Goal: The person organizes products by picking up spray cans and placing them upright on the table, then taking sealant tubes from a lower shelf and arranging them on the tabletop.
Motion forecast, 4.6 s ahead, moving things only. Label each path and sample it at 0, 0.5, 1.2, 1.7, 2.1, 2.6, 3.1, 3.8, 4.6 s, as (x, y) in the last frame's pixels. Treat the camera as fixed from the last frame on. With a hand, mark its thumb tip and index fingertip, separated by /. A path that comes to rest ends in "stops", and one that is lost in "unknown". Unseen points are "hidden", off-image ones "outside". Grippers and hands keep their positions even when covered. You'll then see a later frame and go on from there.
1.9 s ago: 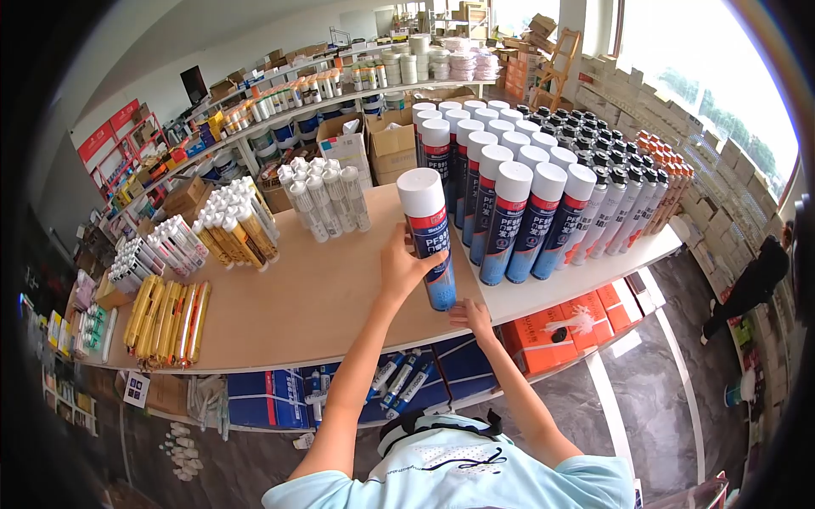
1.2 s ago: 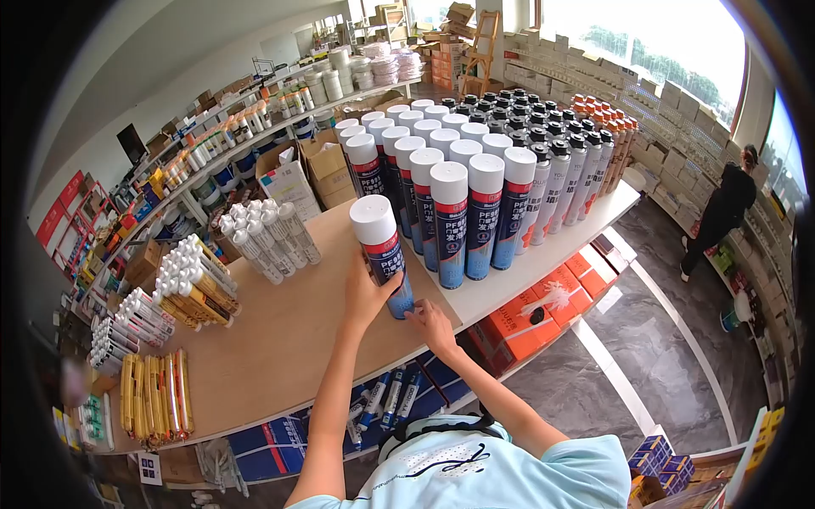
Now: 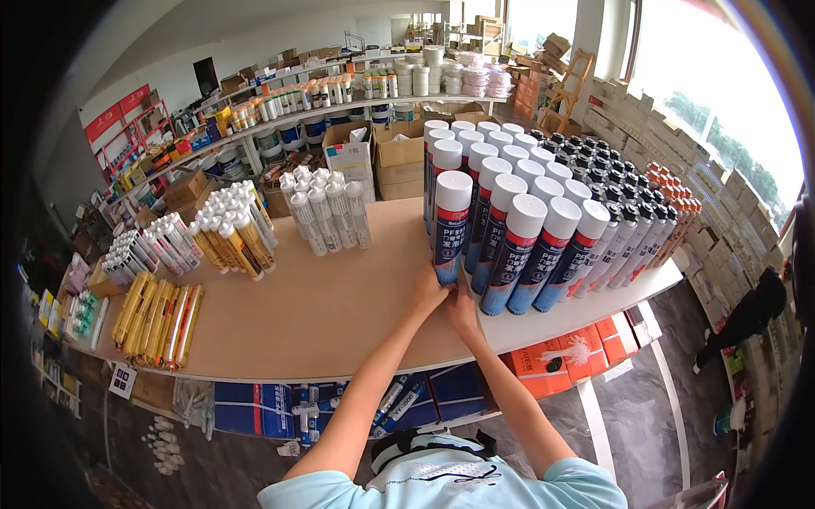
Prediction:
blue spray can with white cap: (451, 229) (453, 215) (452, 210) (453, 207) (452, 216) stops
left hand: (453, 284)/(438, 262) (451, 271)/(433, 245) (450, 267)/(435, 242) (453, 264)/(433, 241) (444, 276)/(425, 257) (411, 333)/(397, 310) (366, 405)/(349, 386) (281, 493)/(269, 482) (259, 468)/(249, 456)
right hand: (449, 296)/(458, 277) (449, 284)/(451, 266) (442, 283)/(449, 262) (442, 283)/(449, 260) (439, 299)/(446, 271) (424, 338)/(427, 305) (387, 389)/(381, 365) (328, 482)/(314, 456) (300, 462)/(288, 439)

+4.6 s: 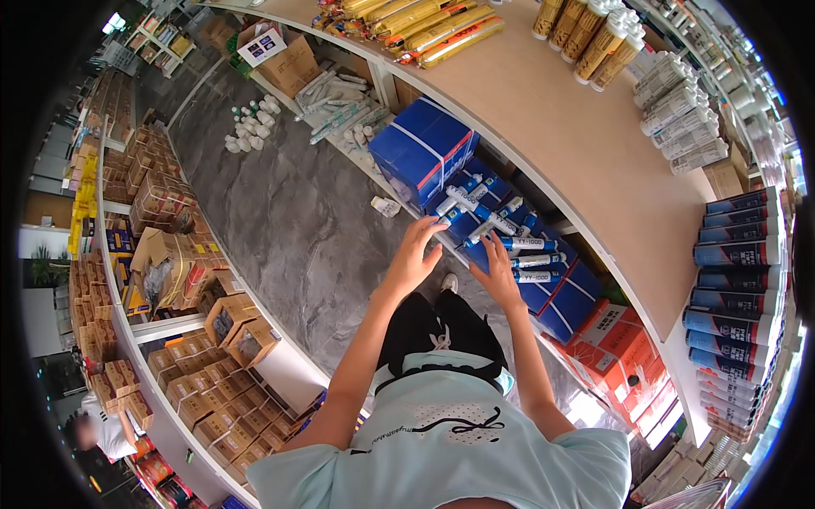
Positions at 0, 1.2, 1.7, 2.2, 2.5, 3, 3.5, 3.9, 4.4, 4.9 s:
white sealant tube with blue middle band: (481, 210) (481, 210) (481, 210) (482, 211) (482, 213) (480, 218) (450, 237) (437, 241) (463, 232) (503, 220)
left hand: (440, 247)/(444, 227) (454, 222)/(466, 212) (460, 219)/(468, 208) (471, 209)/(480, 196) (469, 212)/(478, 199) (465, 216)/(470, 205) (439, 240)/(438, 229) (426, 249)/(421, 245) (435, 244)/(444, 256) (423, 215)/(473, 235)
right hand: (472, 267)/(484, 238) (451, 250)/(474, 240) (463, 235)/(473, 234) (466, 231)/(474, 231) (464, 230)/(472, 230) (468, 232)/(472, 233) (479, 235)/(470, 232) (465, 235)/(456, 233) (513, 207)/(497, 200) (572, 190)/(548, 180)

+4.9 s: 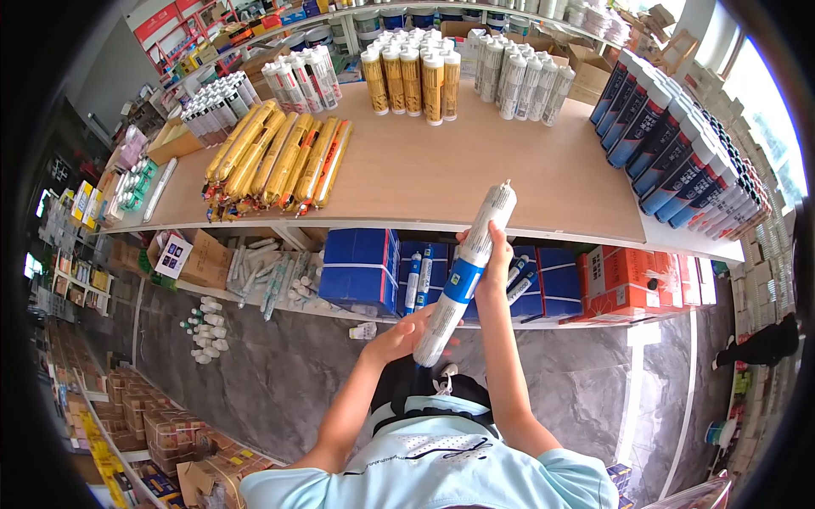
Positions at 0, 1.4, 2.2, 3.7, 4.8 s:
white sealant tube with blue middle band: (463, 280) (396, 179) (403, 168) (411, 183) (357, 164)
left hand: (410, 324)/(453, 308) (304, 185)/(313, 188) (314, 193)/(334, 199) (393, 243)/(377, 222) (348, 215)/(334, 206)
right hand: (493, 221)/(472, 228) (439, 179)/(436, 178) (446, 151)/(439, 156) (413, 180)/(427, 181) (352, 164)/(368, 163)

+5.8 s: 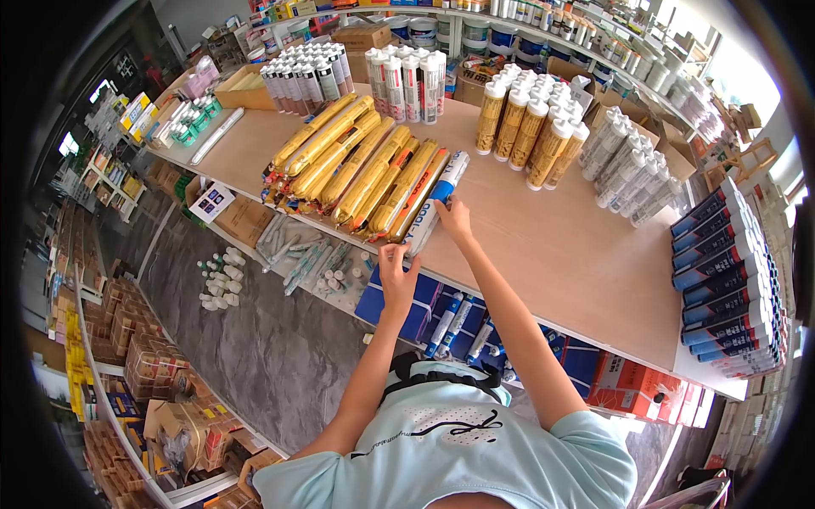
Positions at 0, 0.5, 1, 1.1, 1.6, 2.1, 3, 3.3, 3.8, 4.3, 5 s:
white YY-1000 sealant tube with blue ends: (540, 361) (540, 361) (540, 361) (540, 361) (540, 361) (540, 361) (540, 361) (532, 363) (536, 364) (513, 382) (533, 394)
left hand: (418, 256)/(409, 246) (415, 256)/(405, 244) (426, 278)/(428, 267) (439, 283)/(442, 275) (485, 343)/(496, 330) (500, 399)/(512, 384) (511, 389)/(516, 378) (508, 380)/(498, 373) (517, 378)/(513, 378) (503, 392)/(498, 393) (497, 408)/(497, 396)
right hand: (433, 201)/(443, 205) (434, 201)/(446, 202) (444, 237)/(446, 235) (457, 251)/(457, 247) (512, 344)/(516, 341) (512, 399)/(517, 394) (509, 403)/(509, 403) (503, 400)/(502, 400) (508, 398)/(505, 399) (534, 378)/(517, 374) (552, 389)/(549, 387)

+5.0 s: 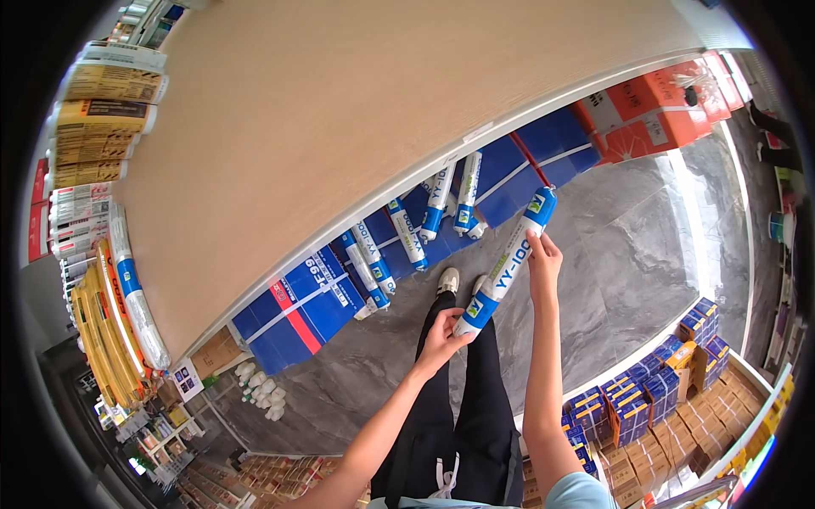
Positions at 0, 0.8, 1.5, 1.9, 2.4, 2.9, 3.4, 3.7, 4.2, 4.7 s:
white YY-1000 sealant tube with blue ends: (508, 263) (507, 394) (190, 350) (192, 297) (160, 321) (192, 282) (184, 302) (192, 302) (193, 299) (208, 292)
left hand: (473, 335)/(464, 312) (418, 456)/(389, 433) (210, 453)/(226, 432) (210, 388)/(229, 379) (192, 401)/(203, 383) (200, 394)/(192, 371) (173, 384)/(175, 363) (174, 391)/(174, 369) (181, 386)/(168, 372) (187, 384)/(172, 375)
right hand: (528, 232)/(524, 229) (577, 388)/(579, 349) (119, 413)/(108, 266) (159, 282)/(168, 257) (161, 192)/(180, 170) (165, 157)/(192, 132) (176, 212)/(192, 211) (185, 178)/(206, 155) (192, 166)/(219, 146) (232, 146)/(259, 148)

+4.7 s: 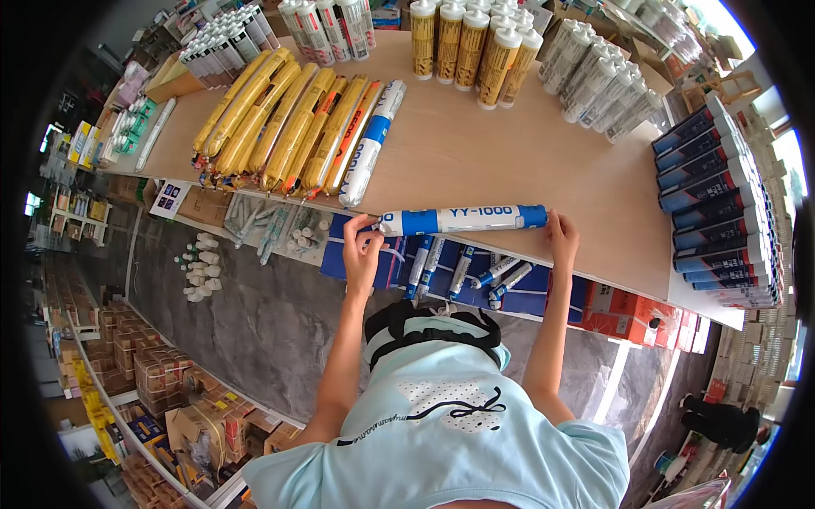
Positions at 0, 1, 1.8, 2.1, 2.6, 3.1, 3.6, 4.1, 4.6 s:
white YY-1000 sealant tube with blue ends: (462, 220) (446, 187) stops
left hand: (379, 236)/(373, 220) (374, 229)/(375, 228) (395, 232)/(389, 209) (403, 239)/(365, 207) (398, 241)/(370, 215) (392, 235)/(373, 215) (401, 236)/(387, 211) (380, 229)/(370, 219) (376, 231)/(374, 233)
right hand: (551, 212)/(546, 216) (517, 148)/(514, 146) (442, 197)/(447, 181) (408, 199)/(421, 178) (392, 207)/(401, 193) (402, 200)/(404, 195) (406, 207)/(405, 200) (479, 173)/(495, 161) (472, 166)/(497, 168)

